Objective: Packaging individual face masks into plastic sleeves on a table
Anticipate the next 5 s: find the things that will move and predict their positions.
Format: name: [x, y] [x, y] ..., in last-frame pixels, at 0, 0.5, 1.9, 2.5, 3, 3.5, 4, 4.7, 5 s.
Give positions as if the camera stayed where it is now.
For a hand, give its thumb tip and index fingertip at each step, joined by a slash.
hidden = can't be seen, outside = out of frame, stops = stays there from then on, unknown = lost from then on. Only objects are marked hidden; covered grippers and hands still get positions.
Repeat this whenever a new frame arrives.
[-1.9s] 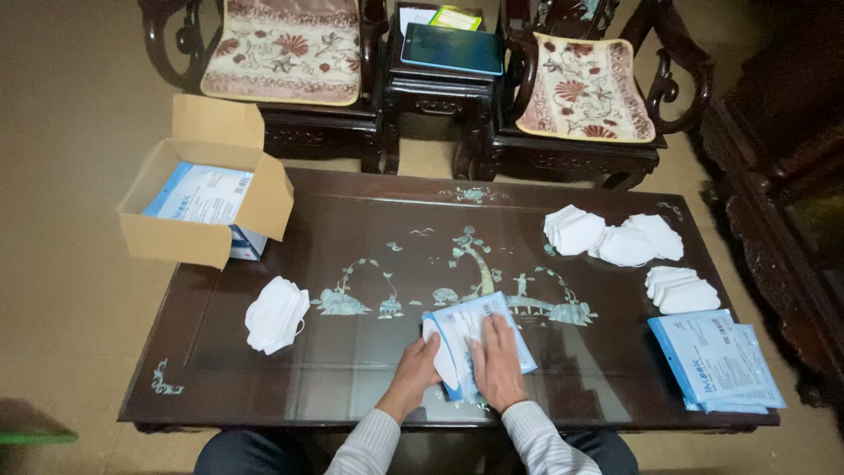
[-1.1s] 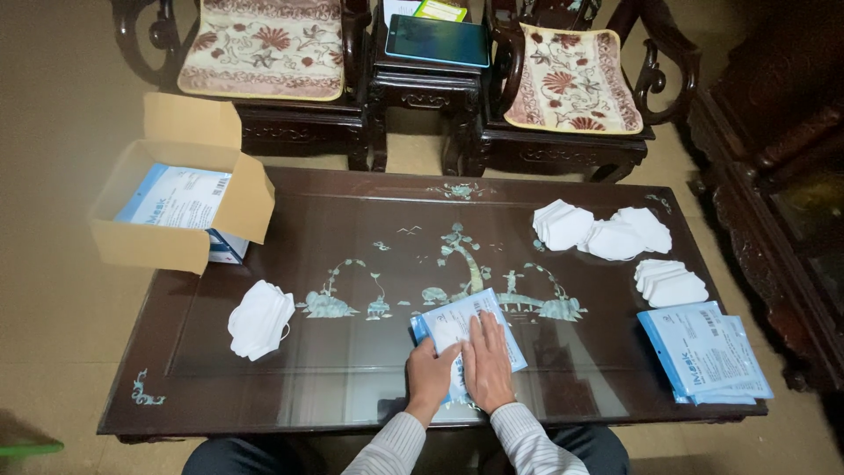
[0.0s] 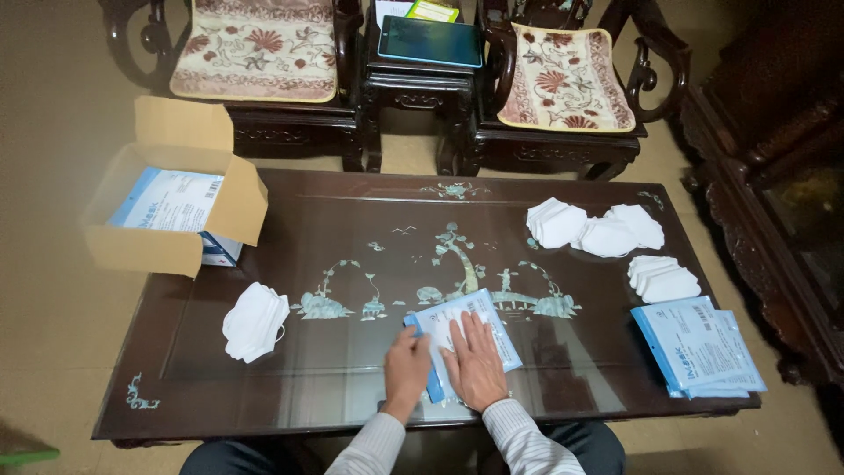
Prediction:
blue and white plastic sleeve: [463, 342] [531, 332] [548, 334] stops
white folded face mask: [255, 322] [255, 322] [255, 306] [426, 342] [416, 319] [418, 329] [413, 339] stops
left hand: [425, 336]/[431, 357] [383, 332]/[377, 320] [252, 318]/[249, 320] [416, 353]/[410, 350] [411, 336]/[413, 337] [411, 344]/[413, 337] [373, 318]/[413, 323] [410, 338]/[415, 332] [408, 338]/[412, 331]
right hand: [444, 352]/[453, 320] [511, 336]/[526, 311] [529, 335]/[543, 313] [451, 336]/[453, 317] [427, 338]/[421, 338] [426, 344]/[423, 347] [432, 337]/[435, 330] [516, 340]/[535, 326] [504, 342]/[526, 329]

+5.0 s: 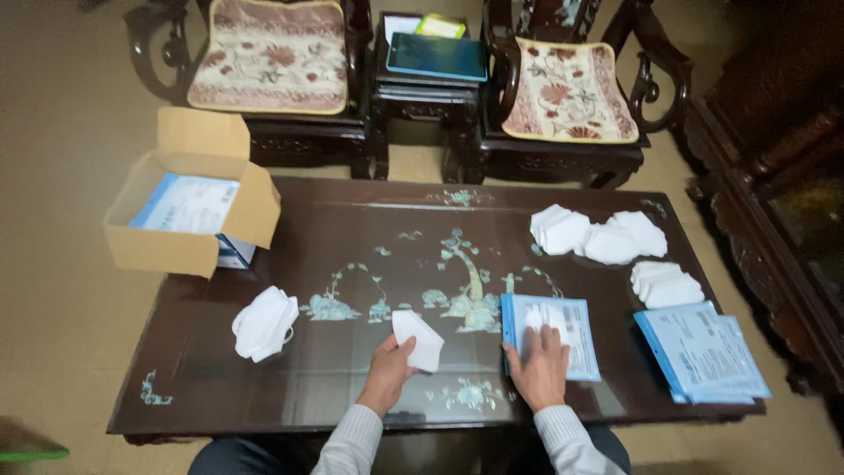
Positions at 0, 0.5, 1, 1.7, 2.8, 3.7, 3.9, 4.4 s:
blue and white plastic sleeve: [549, 338] [494, 332] [458, 344] [456, 353] [454, 350] [529, 335] [540, 329] [539, 330]
white folded face mask: [418, 339] [437, 352] [427, 346] hidden hidden hidden hidden hidden
left hand: [412, 339]/[416, 333] [436, 347]/[435, 345] [428, 347]/[423, 346] [456, 341]/[443, 344] [446, 347]/[439, 358] [400, 341]/[400, 333] [350, 321]/[348, 313] [254, 330]/[253, 328]
right hand: [506, 345]/[529, 333] [468, 351]/[472, 348] [437, 358]/[441, 359] [461, 343]/[468, 321] [447, 350]/[452, 324] [518, 336]/[523, 313] [528, 329]/[534, 310] [527, 330]/[534, 309]

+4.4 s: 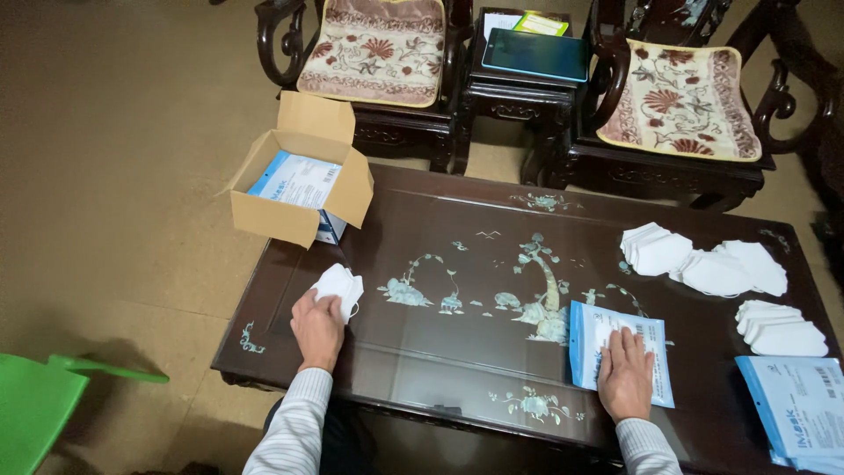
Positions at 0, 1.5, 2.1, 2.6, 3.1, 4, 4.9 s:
blue and white plastic sleeve: [620, 354] [618, 353] [618, 353] [618, 353] [618, 353] [580, 352] [527, 356]
white folded face mask: [336, 290] [487, 322] [489, 326] [488, 344] [485, 339] [511, 363] [496, 354]
left hand: [338, 302]/[337, 300] [483, 336]/[480, 335] [484, 341]/[486, 339] [457, 311]/[484, 318] [481, 333]/[481, 329] [511, 352]/[507, 352] [503, 325]/[511, 340]
right hand: [605, 351]/[614, 331] [496, 336]/[495, 336] [497, 343]/[494, 341] [501, 340]/[505, 334] [554, 333]/[562, 327] [562, 361]/[562, 360] [518, 354]/[536, 333]

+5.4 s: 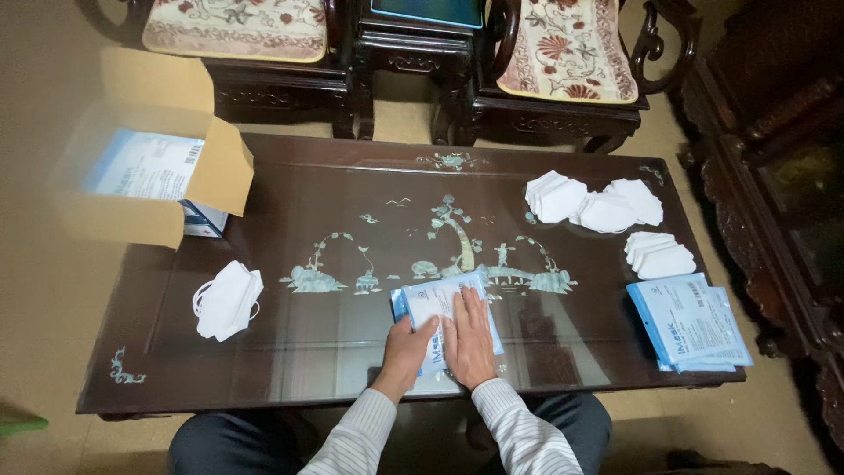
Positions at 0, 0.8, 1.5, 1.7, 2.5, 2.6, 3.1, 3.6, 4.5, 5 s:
blue and white plastic sleeve: [446, 325] [445, 326] [445, 325] [445, 326] [520, 307] [529, 305] [530, 305] [529, 307] [526, 317] [526, 317]
white folded face mask: [228, 301] [228, 301] [228, 301] [228, 301] [228, 301] [228, 301] [227, 294] [228, 294] [287, 293] [375, 312]
left hand: [440, 314]/[435, 316] [441, 319]/[435, 325] [433, 319]/[426, 319] [428, 321]/[434, 320] [392, 318]/[389, 307] [393, 316]/[390, 307] [238, 307]/[224, 298] [232, 319]/[200, 303] [279, 308]/[276, 305] [362, 314]/[361, 313]
right hand: [445, 322]/[456, 294] [443, 322]/[454, 296] [437, 326]/[447, 300] [437, 328]/[443, 298] [506, 307]/[522, 285] [516, 304]/[532, 283] [516, 299]/[532, 281] [519, 304]/[530, 287] [567, 289]/[579, 276] unknown

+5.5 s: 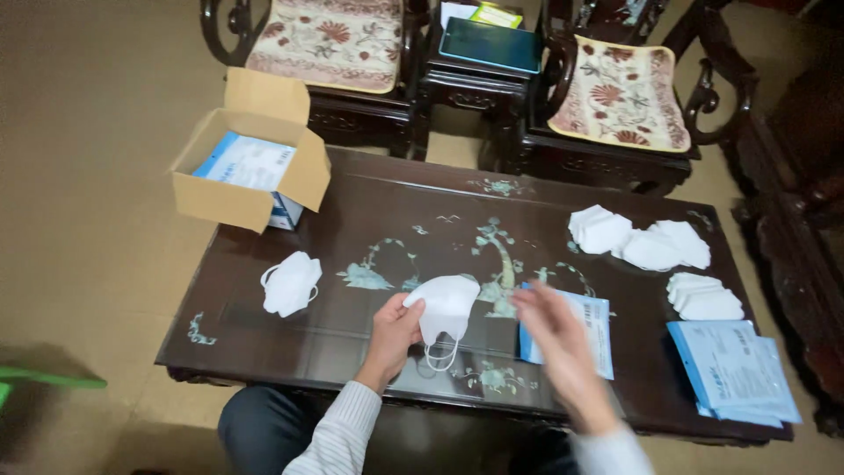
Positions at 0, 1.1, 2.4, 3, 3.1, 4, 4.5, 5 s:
blue and white plastic sleeve: [570, 331] [570, 331] [535, 324] [484, 329] [485, 330] [487, 330] [487, 329] [542, 318]
white folded face mask: [443, 305] [455, 333] [468, 336] [448, 331] [450, 332] hidden hidden hidden
left hand: [421, 303]/[423, 305] [443, 330]/[447, 324] [472, 328]/[469, 331] [439, 303]/[460, 320] [442, 302]/[465, 316] [471, 326]/[470, 331] [468, 324]/[467, 330] [415, 315]/[414, 309]
right hand: [526, 319]/[533, 287] [469, 322]/[462, 318] [516, 332]/[518, 335] [483, 327]/[489, 311] [488, 327]/[502, 300] [488, 334]/[501, 305] [480, 337]/[489, 308] [525, 323]/[544, 298]

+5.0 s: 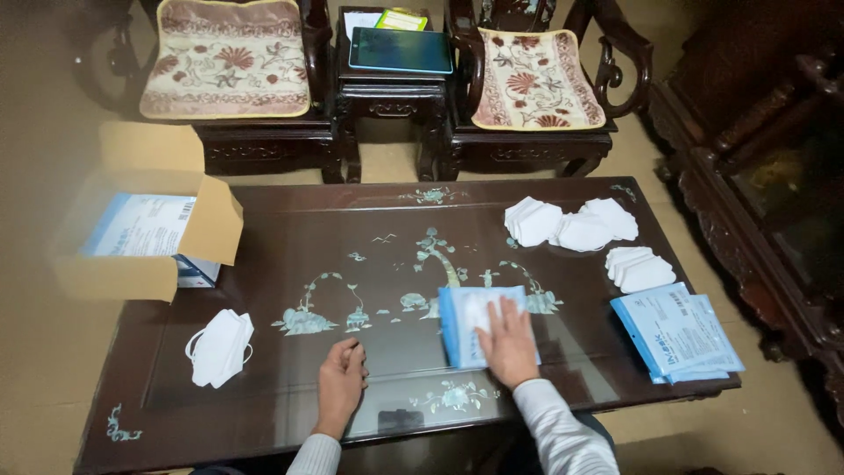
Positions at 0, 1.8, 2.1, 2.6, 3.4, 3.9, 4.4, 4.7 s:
blue and white plastic sleeve: [488, 326] [504, 325] stops
white folded face mask: [220, 347] [226, 338] [224, 338] [348, 341] [400, 331] [397, 334] [394, 349] [394, 350]
left hand: [359, 351]/[359, 343] [223, 361]/[197, 358] [223, 361]/[199, 359] [327, 349]/[322, 348] [397, 344]/[395, 346] [394, 352]/[394, 347] [377, 337]/[391, 337] [389, 342]/[388, 339]

